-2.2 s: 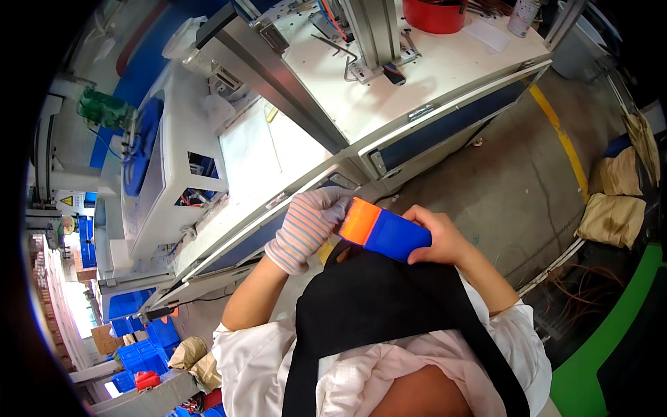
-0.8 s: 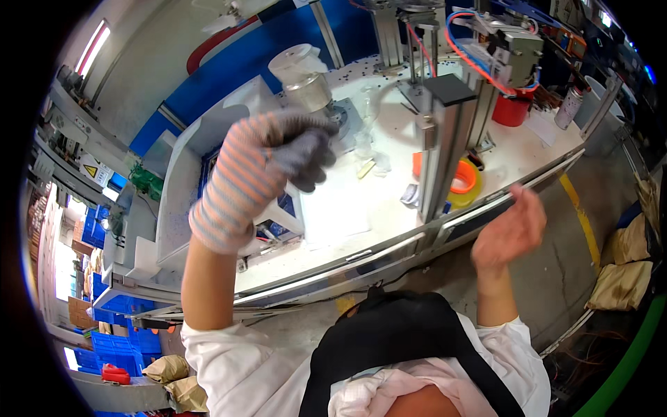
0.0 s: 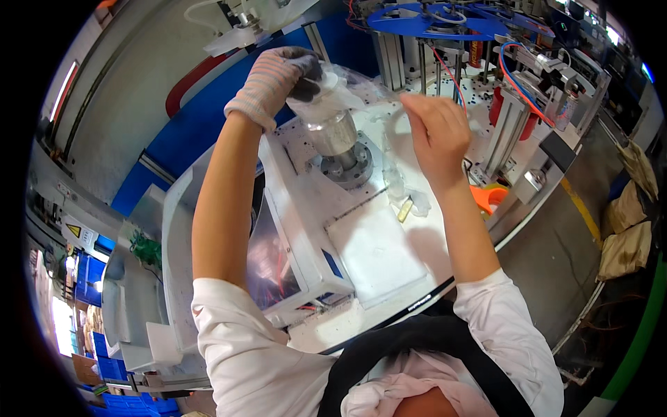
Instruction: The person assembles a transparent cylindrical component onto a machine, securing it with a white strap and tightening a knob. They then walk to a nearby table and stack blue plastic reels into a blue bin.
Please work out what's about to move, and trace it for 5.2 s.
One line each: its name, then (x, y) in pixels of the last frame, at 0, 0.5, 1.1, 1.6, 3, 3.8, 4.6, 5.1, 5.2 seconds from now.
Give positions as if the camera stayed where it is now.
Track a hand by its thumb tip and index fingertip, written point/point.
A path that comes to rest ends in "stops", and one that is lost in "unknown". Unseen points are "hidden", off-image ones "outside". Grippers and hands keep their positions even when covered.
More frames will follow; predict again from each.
strip of clear tape: (360, 88) (339, 73) (335, 81) (338, 76) (335, 80) (337, 99) (329, 111) (339, 104) (338, 103)
left hand: (316, 57)/(319, 60) (315, 69)/(318, 73) (305, 97)/(315, 93) (312, 79)/(315, 82) (307, 89)/(311, 92) (300, 91)/(304, 94) (292, 122)/(293, 129) (333, 134)/(337, 116) (333, 132)/(336, 116)
right hand: (411, 108)/(407, 101) (362, 80)/(361, 77) (357, 83)/(355, 83) (362, 75)/(362, 73) (355, 79)/(354, 81) (348, 102)/(347, 94) stops

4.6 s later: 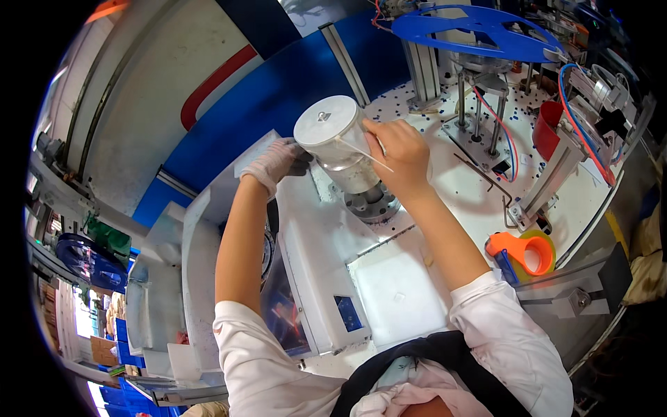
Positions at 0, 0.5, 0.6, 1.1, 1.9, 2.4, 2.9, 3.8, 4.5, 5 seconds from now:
thin white strap: (362, 152) (362, 152) (362, 152) (362, 152) (362, 152) (362, 152) (362, 152) (338, 66) (478, 177) hidden
left hand: (310, 149)/(313, 154) (353, 176)/(360, 149) (354, 172)/(359, 148) (351, 190)/(358, 160) (331, 189)/(342, 148) (322, 202)/(324, 175) (341, 156)/(292, 110) (341, 147)/(320, 107) (285, 349)/(233, 251) outside/(266, 395)
right hand: (367, 137)/(366, 125) (374, 137)/(374, 126) (372, 139)/(372, 127) (369, 144)/(364, 127) (360, 179)/(364, 147) (374, 114)/(364, 104) (363, 82)/(332, 110) (343, 55)/(340, 56) (431, 217)/(427, 196) (418, 299)/(409, 305)

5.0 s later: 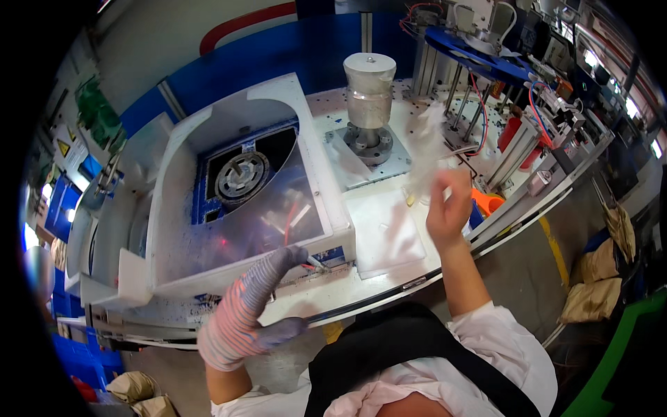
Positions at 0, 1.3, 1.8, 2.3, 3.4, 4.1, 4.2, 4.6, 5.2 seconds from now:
crumpled clear plastic scrap: (429, 141) hidden hidden (308, 366) outside outside outside outside outside
left hand: (310, 332)/(290, 251) (289, 362)/(289, 356) (296, 352)/(301, 350) (300, 376)/(302, 373) outside outside outside outside outside
right hand: (430, 185)/(431, 178) (396, 80)/(389, 78) (372, 67)/(365, 68) (367, 72)/(365, 70) (444, 171)/(453, 158) outside outside outside outside

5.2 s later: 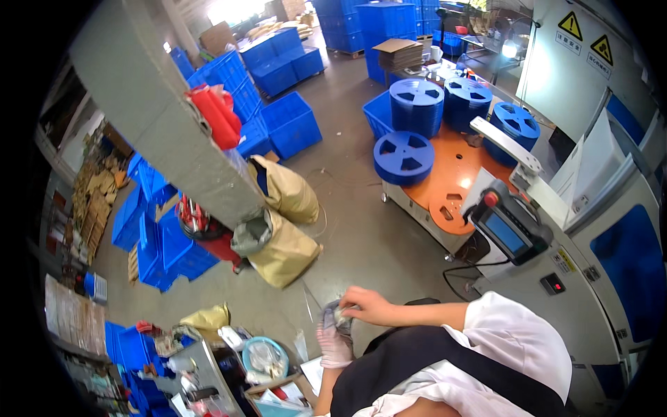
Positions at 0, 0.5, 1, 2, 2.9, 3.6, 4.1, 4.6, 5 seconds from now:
crumpled clear plastic scrap: (336, 315) (286, 223) hidden hidden hidden hidden hidden hidden hidden
stack of blue plastic reels: (403, 156) (403, 156) (403, 156) (403, 156) (405, 163) (410, 161) (421, 106) (424, 85) (423, 104)
left hand: (345, 318)/(342, 307) (291, 227)/(283, 217) (243, 234)/(251, 238) (244, 239)/(247, 245) (273, 189)/(273, 194) (301, 150)/(302, 154) (319, 118)/(320, 121) (317, 114)/(318, 117) (330, 110)/(331, 112)
right hand: (345, 318)/(342, 309) (292, 226)/(284, 223) (368, 203)/(376, 203) (351, 195)/(357, 194) (372, 158)/(388, 162) (379, 158)/(387, 164) (387, 106)/(400, 108) (391, 91)/(401, 90) (395, 112)/(401, 108)

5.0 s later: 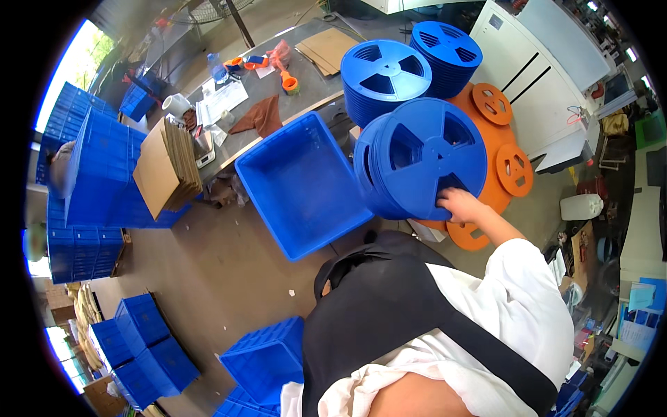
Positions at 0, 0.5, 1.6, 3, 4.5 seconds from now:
stack of blue plastic reels: (429, 158) (426, 153) (442, 159) (422, 164) (255, 210)
left hand: (310, 318)/(310, 316) (294, 249)/(292, 244) (262, 275)/(262, 273) (261, 286)/(263, 283) (220, 249)/(220, 237)
right hand: (450, 214)/(439, 201) (434, 227)/(434, 209) (422, 222)/(426, 200) (390, 221)/(399, 209) (281, 192)/(271, 200)

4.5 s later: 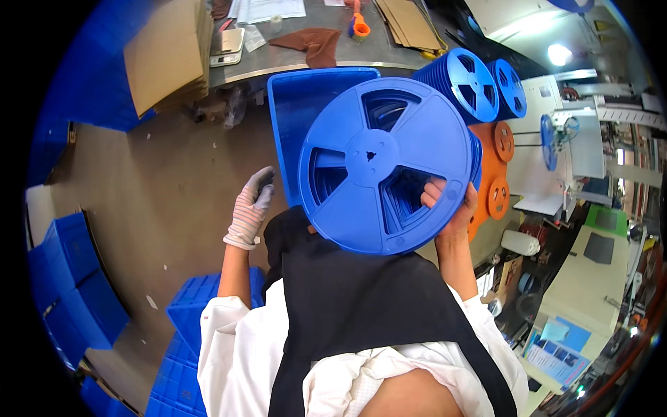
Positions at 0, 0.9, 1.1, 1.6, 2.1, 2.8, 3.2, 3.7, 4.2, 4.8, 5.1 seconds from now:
stack of blue plastic reels: (384, 169) (377, 189) (376, 188) (395, 193) (402, 188) (406, 204) (390, 194) (393, 182) (386, 190) (393, 187) (373, 178)
blue plastic reel: (373, 156) (370, 172) (298, 145) (277, 163) (247, 186) (353, 200) (255, 212) (237, 216) (247, 168) (321, 179) (291, 183)
blue plastic reel: hidden hidden (369, 181) (388, 186) (397, 177) (375, 180) (270, 206) (230, 221) (268, 169) (339, 191) (305, 192)
blue plastic reel: hidden hidden hidden hidden hidden hidden (381, 185) (385, 171) (377, 171) (376, 177) (321, 197)
left hand: (271, 190)/(274, 173) (304, 219)/(316, 207) (267, 206)/(271, 201) (244, 234)/(247, 227) (301, 237)/(288, 223) (327, 242)/(324, 224) (217, 246)/(226, 242) (217, 246)/(214, 236) (291, 234)/(268, 210) (326, 238)/(322, 204) (276, 227)/(268, 209)
right hand: (474, 184)/(451, 182) (458, 185)/(440, 185) (437, 183)/(416, 184) (459, 200)/(439, 199) (480, 191)/(459, 190) (448, 167)/(428, 168) (449, 189)/(430, 188) (470, 195)/(450, 193) (473, 185)/(451, 185) (448, 151)/(425, 154) (392, 156)/(376, 158)

